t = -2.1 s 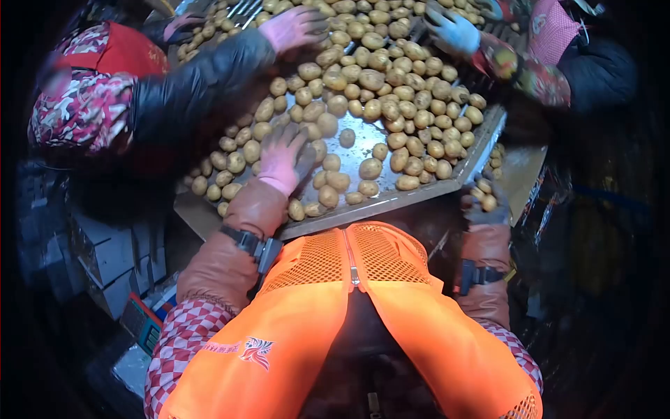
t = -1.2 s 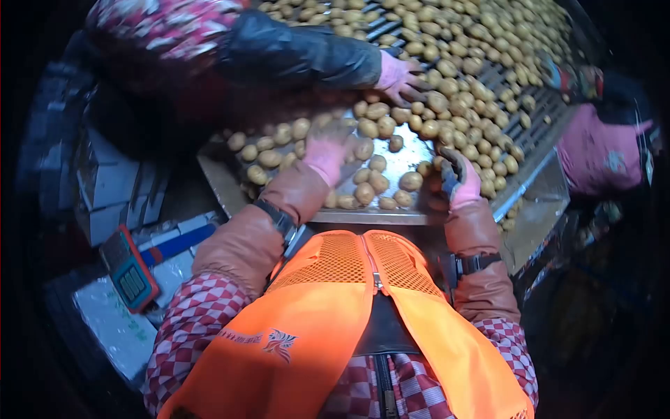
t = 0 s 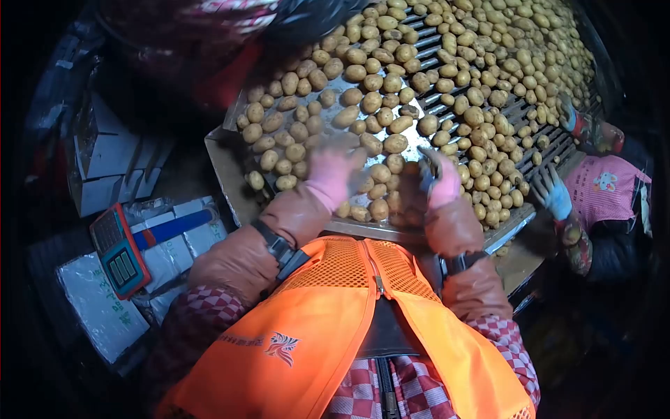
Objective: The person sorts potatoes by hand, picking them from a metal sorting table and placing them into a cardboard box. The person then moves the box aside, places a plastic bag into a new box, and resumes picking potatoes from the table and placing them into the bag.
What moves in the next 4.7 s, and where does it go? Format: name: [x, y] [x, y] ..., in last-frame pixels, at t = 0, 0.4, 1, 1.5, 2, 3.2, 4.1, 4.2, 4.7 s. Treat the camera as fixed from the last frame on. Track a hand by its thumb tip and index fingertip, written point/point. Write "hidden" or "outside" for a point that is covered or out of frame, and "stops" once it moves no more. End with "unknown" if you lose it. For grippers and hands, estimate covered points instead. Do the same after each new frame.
bunch of loose potatoes: [309, 141] [294, 124] [309, 118] [297, 128] [310, 143] [322, 144] [288, 127] [278, 127] [282, 130]
left hand: [357, 172]/[358, 155] [309, 153]/[308, 138] [346, 143]/[352, 119] [335, 170]/[339, 147] [394, 197]/[399, 188] [303, 106]/[306, 91] [324, 152]/[324, 127] [310, 153]/[312, 128] [293, 168]/[301, 149]
right hand: [421, 162]/[421, 149] [375, 138]/[381, 108] [414, 191]/[410, 171] [410, 135]/[402, 120] [469, 171]/[462, 164] [434, 183]/[436, 171] [381, 161]/[380, 144] [397, 155]/[397, 137] [427, 200]/[435, 187]

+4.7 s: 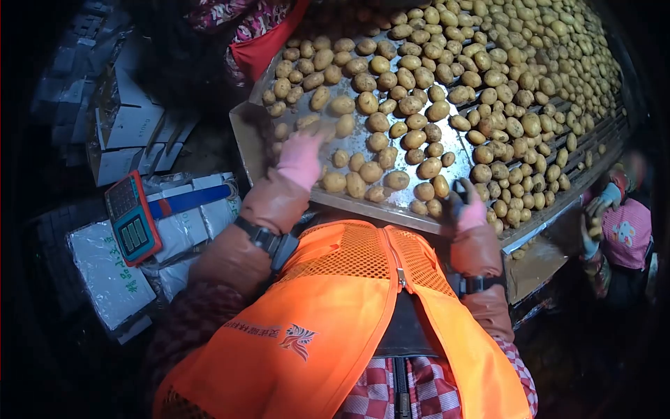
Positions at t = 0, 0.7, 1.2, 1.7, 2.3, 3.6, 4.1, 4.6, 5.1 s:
potato: [456, 189] [470, 185] hidden hidden hidden hidden hidden hidden hidden
potato: hidden hidden hidden hidden hidden [502, 138] [547, 247] hidden hidden
bunch of loose potatoes: [309, 105] [348, 78] [332, 98] [332, 83] [313, 112] [337, 105] [327, 105] [300, 102] [301, 86]
left hand: [317, 143]/[327, 125] [418, 97]/[418, 80] [353, 142]/[357, 121] [380, 82]/[368, 60] [375, 169]/[381, 141] [401, 153]/[406, 131] [389, 154]/[394, 129] [334, 147]/[338, 128] [358, 71]/[352, 61]
right hand: [450, 190]/[459, 177] [481, 195]/[477, 174] [506, 224]/[508, 212] [413, 190]/[417, 164] [455, 173]/[459, 150] [488, 155]/[494, 132] [528, 216]/[523, 205] [494, 157]/[496, 144] [370, 156]/[367, 130]

